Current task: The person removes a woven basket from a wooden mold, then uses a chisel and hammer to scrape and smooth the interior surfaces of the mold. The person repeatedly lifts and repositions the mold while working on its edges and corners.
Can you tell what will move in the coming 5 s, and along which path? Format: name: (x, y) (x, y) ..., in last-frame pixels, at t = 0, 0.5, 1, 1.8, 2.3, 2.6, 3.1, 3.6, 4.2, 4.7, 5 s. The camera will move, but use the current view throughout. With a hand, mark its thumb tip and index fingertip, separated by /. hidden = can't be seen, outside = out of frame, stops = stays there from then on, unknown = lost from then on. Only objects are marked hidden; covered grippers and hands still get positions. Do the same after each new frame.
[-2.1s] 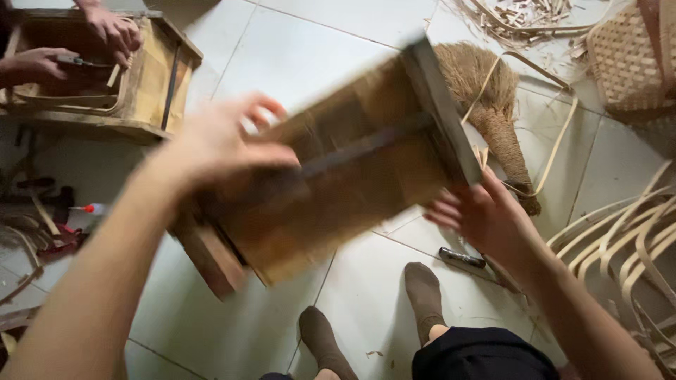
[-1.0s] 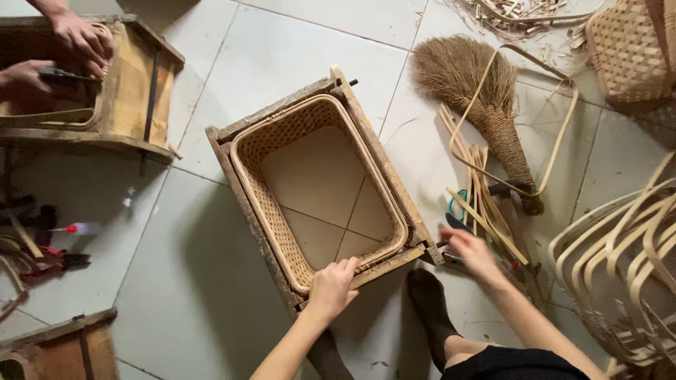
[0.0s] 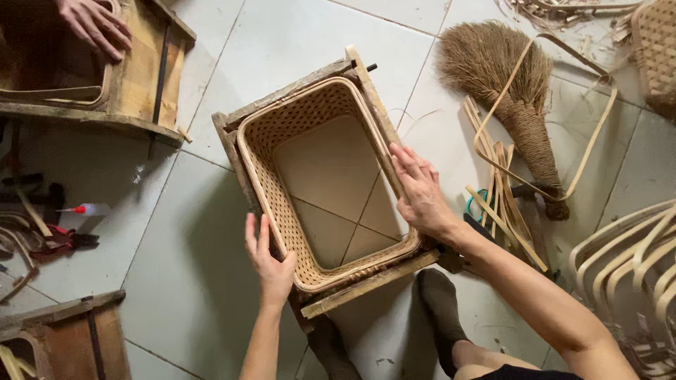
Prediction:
rectangular wooden mold: (327, 185) (327, 185) (334, 188) (329, 197) (327, 193) (325, 193) (345, 197) stops
rectangular woven bamboo basket: (327, 184) (334, 186) (332, 187) (327, 196) (328, 193) (326, 193) (328, 192) (333, 184) (332, 182) (343, 187) (346, 183)
left hand: (289, 251)/(266, 213) (299, 245)/(267, 212) (396, 265)/(393, 255) (391, 278)/(390, 265) (402, 270)/(399, 259) (399, 270)/(396, 259) (300, 234)/(260, 210) (279, 233)/(253, 204) (284, 232)/(266, 195) (294, 244)/(271, 205) (287, 240)/(257, 197)
right hand: (407, 198)/(397, 154) (431, 194)/(430, 167) (451, 266)/(453, 240) (437, 284)/(439, 228) (445, 277)/(443, 223) (444, 270)/(444, 219) (400, 215)/(413, 169) (416, 198)/(407, 151) (415, 187)/(412, 140) (428, 188)/(419, 136) (455, 187)/(439, 130)

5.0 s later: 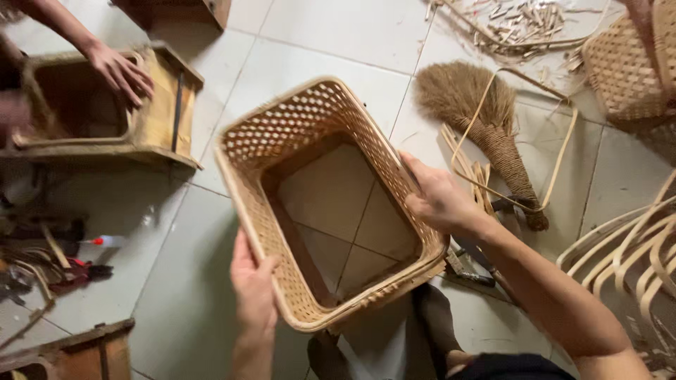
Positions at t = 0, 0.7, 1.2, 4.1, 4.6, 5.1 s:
rectangular woven bamboo basket: (330, 203) (289, 194) (285, 203) outside outside outside
left hand: (278, 253)/(253, 217) (251, 291)/(241, 257) (259, 301)/(227, 267) unknown
right hand: (420, 200)/(403, 154) (411, 229)/(401, 187) (413, 250)/(418, 189) outside outside outside

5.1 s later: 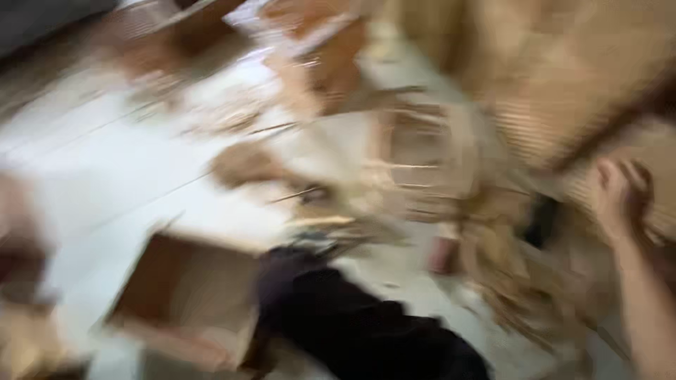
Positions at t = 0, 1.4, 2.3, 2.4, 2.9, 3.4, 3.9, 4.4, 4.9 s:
rectangular wooden mold: (190, 301) (183, 276) (194, 266) (195, 267) (195, 267) (195, 267) (186, 267) stops
left hand: (243, 364)/(246, 364) (264, 342)/(236, 343) (256, 330)/(220, 341) (256, 330)/(221, 340) (255, 329)/(219, 341) (251, 328)/(215, 339) (254, 328)/(218, 339) stops
right hand: (597, 171)/(596, 170) (241, 223)/(236, 206) (274, 227)/(261, 231) (277, 234)/(266, 234) (271, 222)/(258, 230) (277, 221)/(268, 229) (262, 215)/(257, 221) (244, 217)/(235, 222) (263, 227)/(258, 224)

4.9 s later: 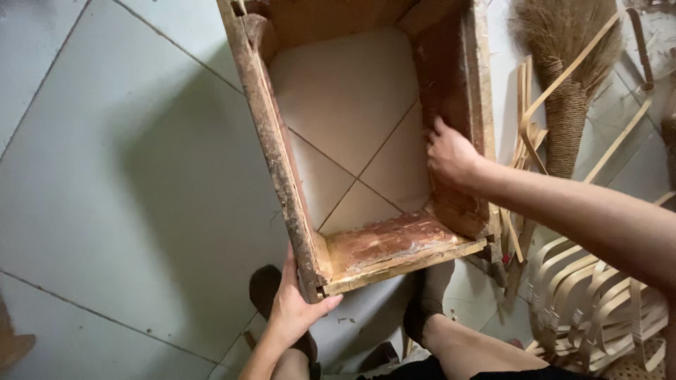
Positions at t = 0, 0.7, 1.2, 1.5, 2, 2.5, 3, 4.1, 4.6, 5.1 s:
rectangular wooden mold: (357, 135) (353, 137) (340, 134) (345, 136) (335, 135) (352, 145) (337, 142) (363, 122) (362, 131) (345, 172)
left hand: (339, 299)/(292, 238) (328, 287)/(307, 253) (312, 279)/(288, 249) (301, 278)/(276, 246) (290, 275)/(272, 253) (274, 224)/(228, 190) (243, 176)/(234, 170) (322, 260)/(289, 218) (315, 262)/(285, 221) (303, 312)/(293, 279)
right hand: (443, 174)/(439, 155) (408, 260)/(386, 237) (417, 253)/(423, 202) (425, 256)/(460, 185) (417, 248)/(447, 189) (417, 248)/(443, 187) (415, 248)/(445, 186) (440, 226)/(457, 195) (434, 232)/(446, 198) (432, 276)/(447, 239)

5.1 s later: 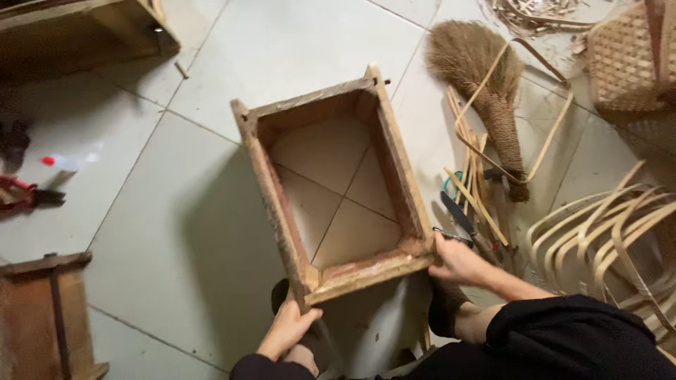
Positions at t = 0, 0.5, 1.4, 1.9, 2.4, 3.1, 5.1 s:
rectangular wooden mold: (336, 190) (334, 206) (341, 206) (333, 208) (336, 208) (335, 209) (331, 196)
left hand: (319, 313)/(308, 288) (275, 294)/(273, 288) (249, 120)/(249, 121) (257, 131)/(240, 130) (257, 130)/(241, 126) (254, 131)/(260, 140) (249, 124)/(257, 137)
right hand: (431, 268)/(436, 233) (429, 258)/(427, 246) (309, 122)/(308, 117) (366, 125)/(360, 92) (369, 124)/(367, 83) (389, 98)/(381, 100) (396, 86)/(379, 96)

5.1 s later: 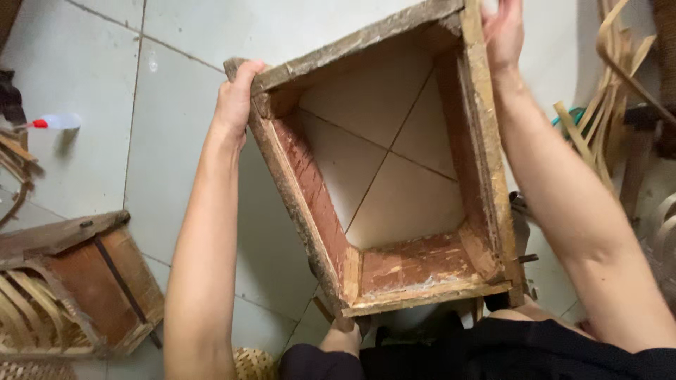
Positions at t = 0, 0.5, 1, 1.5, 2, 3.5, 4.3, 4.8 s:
rectangular wooden mold: (380, 164) (383, 162) (381, 168) (381, 166) (390, 161) (335, 87) (368, 90) (368, 90)
left hand: (255, 62)/(271, 75) (253, 64)/(267, 75) (251, 62)/(266, 76) (257, 58)/(269, 70) (268, 54)/(271, 67) (299, 236)/(299, 228) (478, 315)/(487, 275) unknown
right hand: outside outside outside outside outside (529, 191)/(515, 170) (513, 180)/(500, 162) (506, 101)/(486, 94)

